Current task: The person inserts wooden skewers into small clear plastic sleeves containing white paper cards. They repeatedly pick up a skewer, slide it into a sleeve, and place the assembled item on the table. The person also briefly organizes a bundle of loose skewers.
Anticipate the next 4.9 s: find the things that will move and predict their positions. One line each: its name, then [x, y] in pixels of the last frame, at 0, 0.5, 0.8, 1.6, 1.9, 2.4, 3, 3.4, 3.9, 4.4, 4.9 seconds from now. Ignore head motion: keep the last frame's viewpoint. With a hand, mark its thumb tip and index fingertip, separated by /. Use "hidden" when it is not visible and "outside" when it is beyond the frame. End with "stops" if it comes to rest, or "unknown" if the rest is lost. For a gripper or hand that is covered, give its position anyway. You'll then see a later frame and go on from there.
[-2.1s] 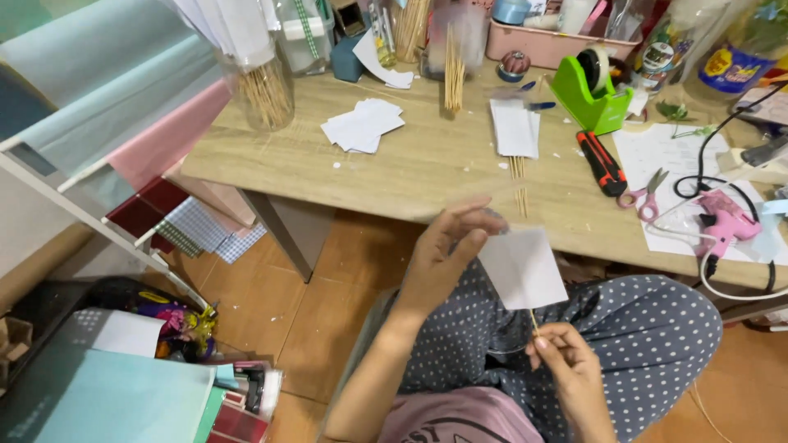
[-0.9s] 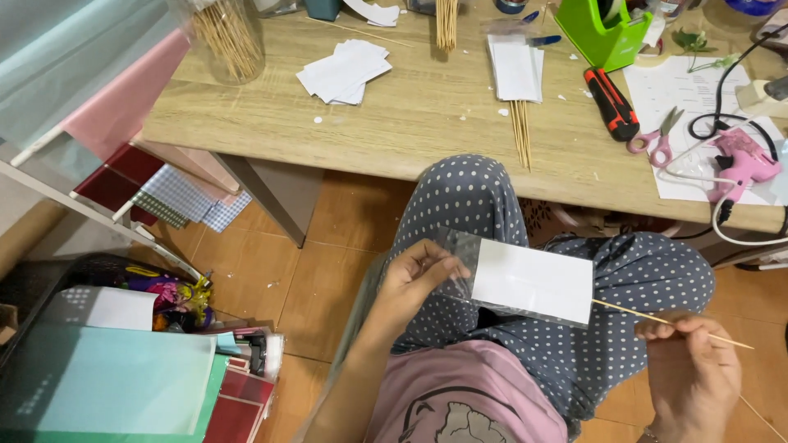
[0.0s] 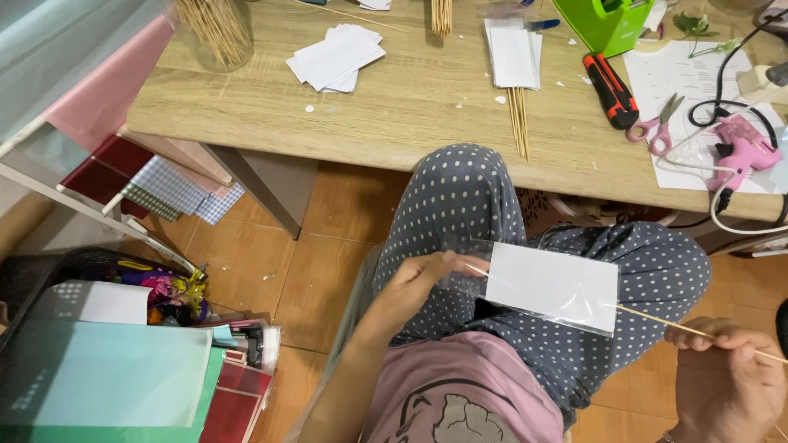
white paper card: [552, 285] [542, 291] [481, 260] [329, 61] stops
skewer with clear plastic sleeve: [612, 306] [608, 310] [647, 311] [663, 290] [645, 191] [663, 201] [518, 78] outside [466, 27] [448, 92] [428, 99]
left hand: [454, 252]/[483, 275] [451, 258]/[482, 279] [391, 236]/[426, 247] [320, 86]/[323, 77] [455, 218]/[475, 221] [555, 328]/[554, 340] [482, 178]/[475, 191] [438, 55]/[445, 58] [429, 110]/[429, 117] [387, 157]/[387, 168] [402, 155]/[399, 163]
right hand: [743, 347]/[720, 345] [735, 350]/[716, 347] [782, 368]/[767, 363] outside/[787, 356] [695, 334]/[706, 305] [591, 313]/[587, 279] [580, 313]/[585, 268] [577, 307]/[573, 276] [578, 303]/[569, 277] [558, 287]/[547, 267] [544, 185]/[538, 176]

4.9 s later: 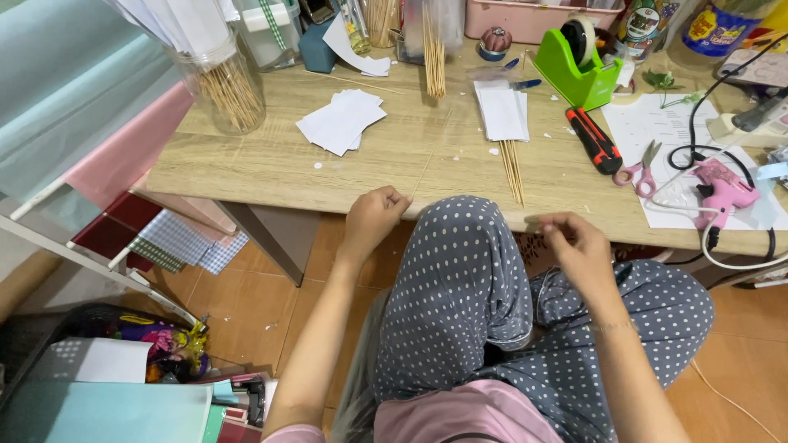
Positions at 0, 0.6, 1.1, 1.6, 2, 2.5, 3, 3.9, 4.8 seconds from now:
white paper card: hidden hidden hidden [503, 113] [517, 87] [493, 90] [562, 219] [551, 317] [548, 318]
skewer with clear plastic sleeve: hidden hidden hidden [523, 137] [552, 99] [532, 109] [629, 236] [611, 330] [608, 330]
left hand: [408, 204]/[404, 212] [382, 193]/[391, 201] [372, 205]/[382, 210] [397, 195]/[408, 202] [436, 176]/[450, 177] [417, 96]/[372, 83] [423, 262]/[456, 239] [451, 309]/[442, 313] [458, 318]/[467, 310]
right hand: [542, 228]/[536, 220] [513, 171]/[533, 170] [523, 174]/[537, 172] [549, 168]/[550, 169] [583, 120]/[597, 128] [569, 127]/[566, 121] [706, 253]/[701, 247] [691, 334]/[686, 334] [704, 344]/[690, 342]

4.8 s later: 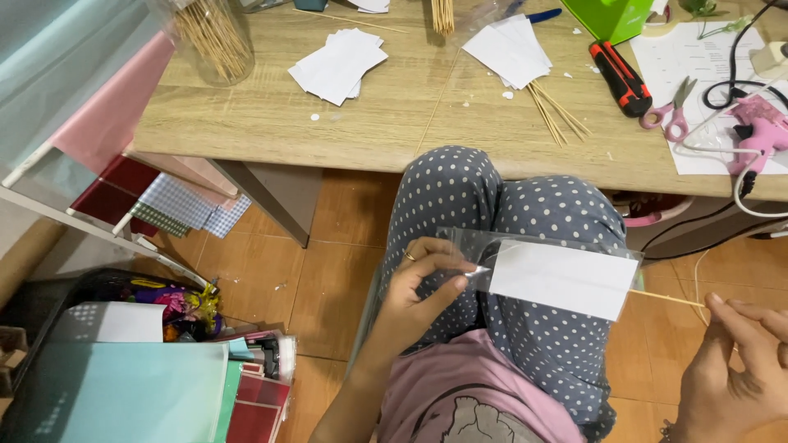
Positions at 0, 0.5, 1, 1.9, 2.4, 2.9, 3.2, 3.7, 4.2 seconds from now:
white paper card: [563, 279] [552, 283] [546, 230] [368, 102] [330, 72] stops
skewer with clear plastic sleeve: [625, 289] [618, 294] [615, 237] [619, 147] [590, 131] [554, 52] [501, 14] [495, 28] [426, 75]
left hand: [463, 280]/[473, 272] [460, 274]/[473, 262] [465, 240]/[479, 230] [308, 153]/[325, 136] [360, 117]/[347, 99] [517, 151]/[531, 141] [540, 118]/[530, 101] [513, 107]/[509, 87] [411, 130]/[409, 114]
right hand: [727, 300]/[713, 298] [715, 297]/[700, 297] [717, 241]/[703, 242] [729, 200]/[728, 190] [670, 205]/[660, 186] [596, 169]/[591, 166] [558, 158]/[534, 155] [549, 160]/[529, 148] [531, 170]/[517, 154]

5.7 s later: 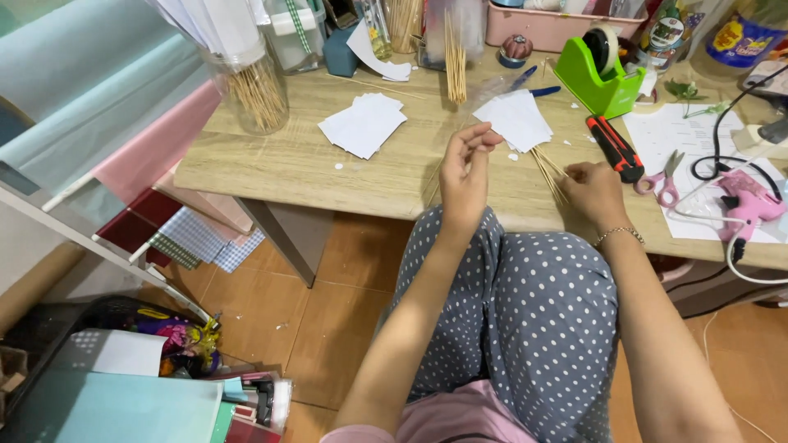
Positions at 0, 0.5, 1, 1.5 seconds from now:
skewer with clear sleeve holding a white card: [533, 138] [531, 138] [595, 87] [618, 81]
left hand: [481, 151]/[489, 126] [466, 145]/[470, 123] [461, 144]/[466, 126] [493, 148]/[506, 138]
right hand: [566, 179]/[568, 169] [580, 174]/[584, 177] [736, 109]/[718, 111] outside/[787, 39]

